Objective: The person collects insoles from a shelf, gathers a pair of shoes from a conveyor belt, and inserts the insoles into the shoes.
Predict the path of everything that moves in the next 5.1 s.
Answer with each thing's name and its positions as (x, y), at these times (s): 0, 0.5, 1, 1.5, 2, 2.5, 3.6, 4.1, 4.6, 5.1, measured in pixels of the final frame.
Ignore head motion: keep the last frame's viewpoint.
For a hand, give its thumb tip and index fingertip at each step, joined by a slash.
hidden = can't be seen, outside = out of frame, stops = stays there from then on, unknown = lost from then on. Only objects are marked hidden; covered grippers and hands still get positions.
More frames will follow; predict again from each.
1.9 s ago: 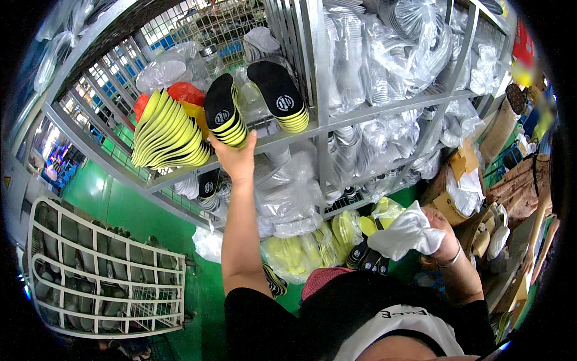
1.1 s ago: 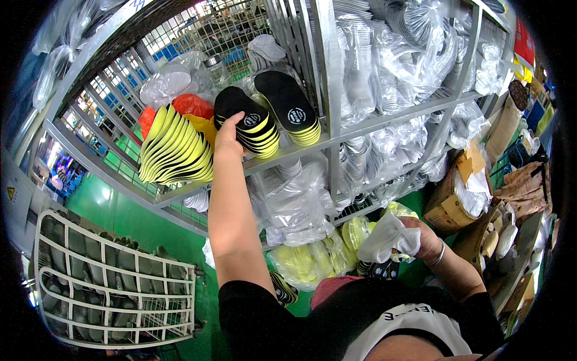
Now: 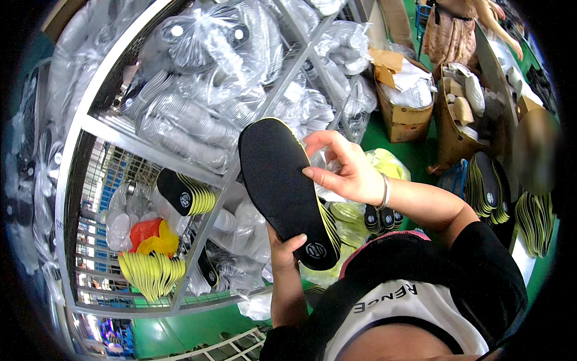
stack of black and yellow insoles: (287, 191) (181, 231) (176, 225) (173, 224) (173, 224) (173, 224) hidden hidden hidden hidden
white cloth: (328, 179) (371, 174) (345, 197) (264, 203) (132, 204) hidden hidden hidden hidden hidden
left hand: (302, 238)/(283, 202) (188, 267)/(190, 246) (166, 225)/(171, 219) (187, 222)/(160, 218) (135, 204)/(128, 203) (95, 171)/(81, 161) (490, 122)/(488, 85) unknown
right hand: (311, 176)/(308, 144) (364, 140)/(356, 138) (353, 190)/(337, 177) (279, 196)/(263, 191) (260, 303)/(209, 293) (387, 296)/(407, 311) unknown

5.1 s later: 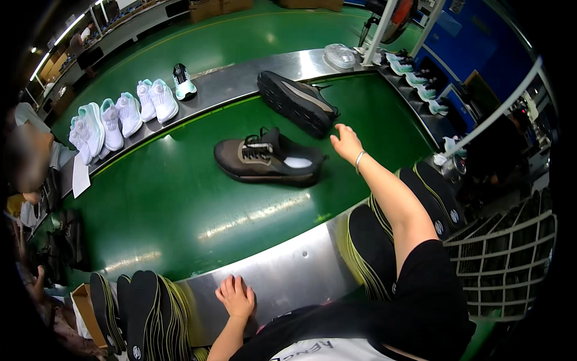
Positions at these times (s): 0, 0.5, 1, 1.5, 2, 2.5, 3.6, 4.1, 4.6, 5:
brown and black sneaker: (269, 159) (269, 159) (266, 161) (263, 245) (269, 273) (270, 271) (267, 272) (236, 264) stops
brown and black sneaker: (298, 104) (288, 101) (266, 116) (283, 222) (291, 264) (289, 264) (286, 265) (297, 281) (302, 265) (303, 265)
left hand: (249, 291)/(239, 281) (254, 298)/(244, 286) (260, 285)/(250, 275) (265, 278)/(231, 261) (256, 247)/(258, 241) (258, 248)/(263, 242) (252, 258)/(255, 249) (305, 266)/(301, 237) (296, 228)/(288, 212) (297, 228)/(289, 213)
right hand: (332, 137)/(337, 126) (316, 142)/(315, 133) (302, 151)/(305, 139) (292, 254)/(304, 246) (298, 288)/(313, 285) (299, 289)/(312, 284) (299, 295)/(314, 290) (322, 253)/(324, 227) (319, 227)/(311, 231) (319, 225)/(311, 231)

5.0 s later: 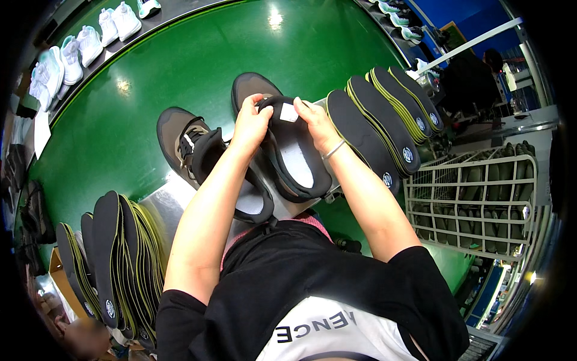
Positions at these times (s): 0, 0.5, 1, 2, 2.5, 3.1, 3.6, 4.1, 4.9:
brown and black sneaker: (206, 158) (206, 158) (206, 158) (206, 158) (206, 158) (206, 158) (218, 171) (215, 179) (217, 176)
black insole with yellow underside: (361, 138) (361, 138) (355, 128) (315, 161) (292, 177) (299, 143) (259, 188) (249, 202) (227, 172)
left hand: (271, 108)/(261, 96) (265, 109)/(258, 97) (277, 128)/(266, 112) (300, 158)/(298, 141) (283, 178)/(283, 152) (216, 132)/(202, 111) (205, 141)/(199, 137) (194, 152)/(191, 150) (196, 154)/(193, 150)
right hand: (297, 98)/(287, 110) (310, 105)/(301, 112) (350, 152)/(366, 136) (329, 218)/(348, 182) (312, 170)/(314, 136) (339, 177)/(342, 168) (265, 201)/(268, 193) (278, 222)/(285, 194) (244, 193)/(243, 185)

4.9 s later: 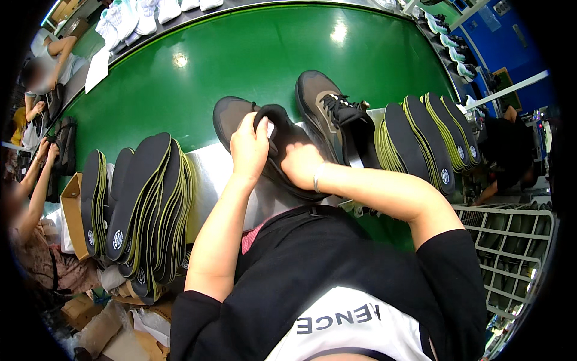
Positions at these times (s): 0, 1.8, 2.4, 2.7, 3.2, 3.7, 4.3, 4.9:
brown and black sneaker: (273, 149) (248, 136) stops
brown and black sneaker: (338, 124) (338, 124) (338, 124) (341, 130) (345, 139) (329, 139) stops
black insole with yellow underside: (287, 144) (263, 150) stops
black insole with yellow underside: (431, 143) (425, 134) (365, 138) (360, 140) (414, 202) (358, 172) (352, 150) (342, 142)
left hand: (265, 118)/(262, 115) (305, 139)/(304, 120) (361, 116)/(360, 107) (380, 128)/(375, 121) (352, 112)/(346, 104) (337, 114)/(337, 101) (344, 111)/(336, 112) (342, 112)/(338, 113)
right hand: (294, 171)/(294, 164) (426, 156)/(437, 148) (399, 165)/(395, 161) (374, 181)/(376, 171) (415, 196)/(417, 207) (347, 166)/(354, 156) (366, 169)/(373, 169) (347, 164)/(351, 162)

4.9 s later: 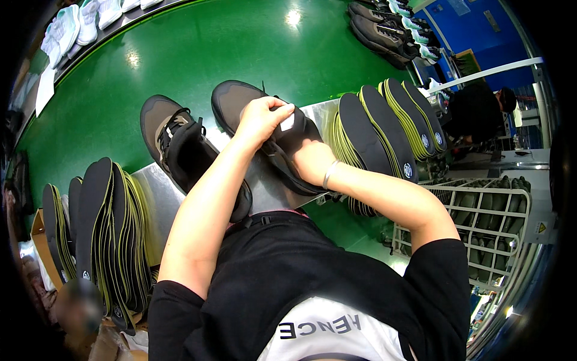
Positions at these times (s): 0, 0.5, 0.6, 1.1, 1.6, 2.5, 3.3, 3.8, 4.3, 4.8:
brown and black sneaker: (187, 152) (187, 152) (187, 152) (187, 152) (187, 152) (187, 152) (187, 152) (196, 156) (135, 82) (115, 89)
brown and black sneaker: (273, 140) (274, 141) (276, 140) (274, 140) (274, 148) (271, 146) (252, 136) (249, 124) (196, 72) (154, 73)
black insole with yellow underside: (293, 140) (293, 139) (294, 139) (297, 153) (293, 165) (289, 148) hidden hidden hidden hidden
left hand: (290, 110)/(286, 110) (291, 109)/(286, 109) (291, 109)/(286, 109) (290, 110)/(286, 109) (274, 129)/(274, 125) (275, 110)/(276, 113) (279, 146)/(267, 125) (231, 180)/(190, 164) (193, 170)/(178, 165) (203, 180)/(189, 172)
right hand: (300, 166)/(304, 162) (302, 165)/(304, 164) (308, 170)/(309, 169) (324, 200)/(317, 183) (326, 155)/(327, 138) (298, 179)/(302, 173) (307, 193)/(294, 179) (252, 164)/(255, 150) (176, 40)/(183, 39) (267, 143)/(261, 135)

